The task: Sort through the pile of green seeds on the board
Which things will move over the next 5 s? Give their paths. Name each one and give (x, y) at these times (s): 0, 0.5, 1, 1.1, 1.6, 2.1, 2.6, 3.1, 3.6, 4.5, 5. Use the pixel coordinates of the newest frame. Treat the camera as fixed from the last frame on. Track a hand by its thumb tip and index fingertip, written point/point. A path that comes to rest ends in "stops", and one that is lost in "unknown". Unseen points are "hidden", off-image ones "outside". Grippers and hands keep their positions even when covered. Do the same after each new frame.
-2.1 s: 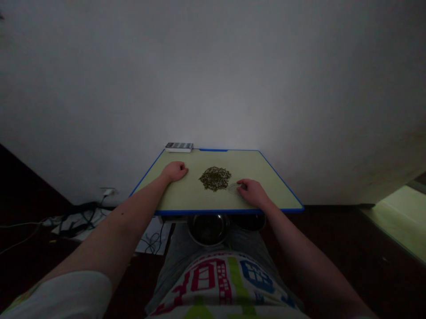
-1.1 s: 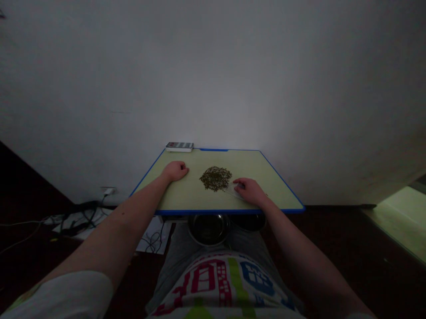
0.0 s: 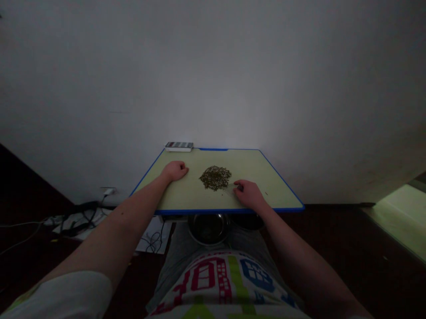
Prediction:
clear plastic scraper: (230, 187) (235, 186) (235, 185) (235, 185) (233, 184) (239, 185) (241, 181) (247, 181) (244, 179) (240, 179) (247, 178)
right hand: (235, 189)/(234, 184) (241, 187)/(239, 183) (240, 186)/(239, 181) (241, 185)/(240, 181) (239, 185)/(238, 180) (245, 185)/(244, 181) (247, 182)/(247, 178) (253, 181)/(253, 178) (250, 178)/(250, 175) (244, 180)/(243, 176) (252, 179)/(252, 175)

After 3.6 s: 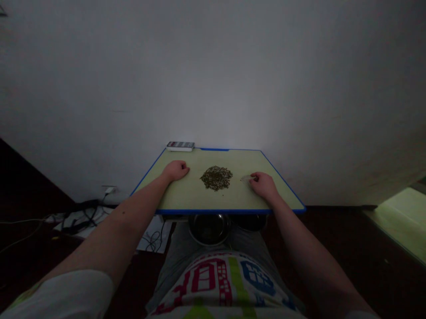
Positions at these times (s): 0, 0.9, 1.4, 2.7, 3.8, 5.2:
clear plastic scraper: (246, 180) (241, 180) (248, 179) (241, 181) (235, 184) (243, 180)
right hand: (251, 179)/(251, 176) (246, 180)/(245, 177) (254, 180)/(253, 176) (247, 181)/(246, 177) (241, 185)/(239, 181) (248, 180)/(248, 176)

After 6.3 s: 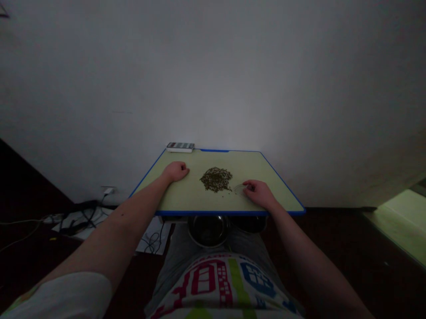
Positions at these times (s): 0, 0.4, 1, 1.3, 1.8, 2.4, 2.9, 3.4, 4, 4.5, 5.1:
clear plastic scraper: (239, 189) (237, 186) (238, 189) (237, 190) (237, 189) (238, 188) (235, 188) (237, 188) (239, 186) (247, 180) (239, 185)
right hand: (246, 189)/(243, 186) (243, 186)/(240, 182) (245, 190)/(242, 186) (244, 190)/(240, 185) (244, 190)/(241, 185) (245, 188)/(242, 184) (242, 188)/(239, 184) (243, 188)/(241, 184) (245, 187)/(243, 182) (250, 181)/(249, 177) (243, 183)/(242, 178)

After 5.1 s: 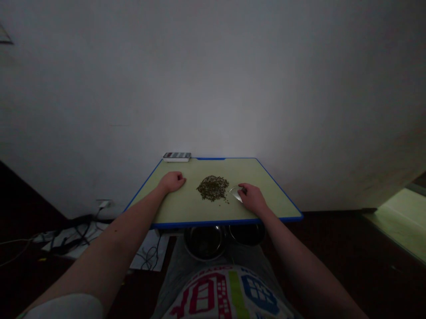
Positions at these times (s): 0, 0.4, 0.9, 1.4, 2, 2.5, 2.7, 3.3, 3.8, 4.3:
clear plastic scraper: (236, 192) (235, 188) (233, 188) (233, 191) (233, 192) (232, 193) (233, 194) (230, 193) (227, 197) (221, 204)
small cluster of green seeds: (226, 202) (226, 202) (226, 202) (226, 202) (226, 202) (226, 202) (226, 202) (226, 202) (224, 204) (219, 211)
right hand: (240, 190)/(238, 185) (240, 188)/(240, 184) (238, 187)/(237, 182) (239, 190)/(236, 186) (239, 191)/(236, 186) (239, 192)/(234, 188) (239, 193)/(235, 189) (237, 193)/(233, 189) (232, 197)/(229, 192) (227, 204)/(226, 200)

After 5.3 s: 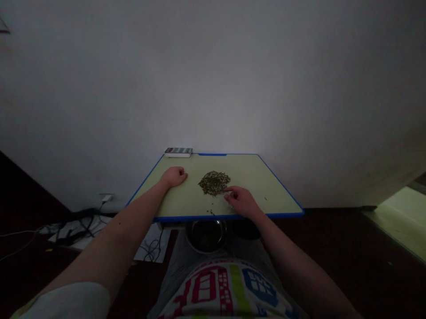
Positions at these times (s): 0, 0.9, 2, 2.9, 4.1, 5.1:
clear plastic scraper: (224, 196) (212, 209) (224, 202) (231, 190) (230, 191) (224, 192)
right hand: (225, 197)/(224, 193) (218, 206)/(214, 202) (231, 202)/(227, 197) (237, 189)/(234, 185) (235, 191)/(232, 187) (228, 191)/(226, 187)

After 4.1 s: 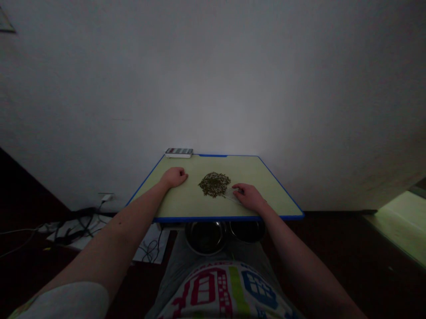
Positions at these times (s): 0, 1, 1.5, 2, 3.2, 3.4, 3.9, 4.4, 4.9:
clear plastic scraper: (230, 192) (224, 193) (222, 195) (222, 194) (220, 196) (220, 195) (215, 197) (213, 207) (213, 212)
small cluster of green seeds: (223, 197) (223, 197) (223, 197) (223, 197) (219, 202) (219, 202) (215, 204) (212, 214) hidden
right hand: (235, 192)/(232, 188) (228, 192)/(226, 188) (228, 194)/(226, 190) (227, 193)/(225, 189) (225, 194)/(223, 189) (225, 194)/(223, 189) (220, 195)/(215, 190) (219, 205)/(214, 200) (220, 210)/(213, 206)

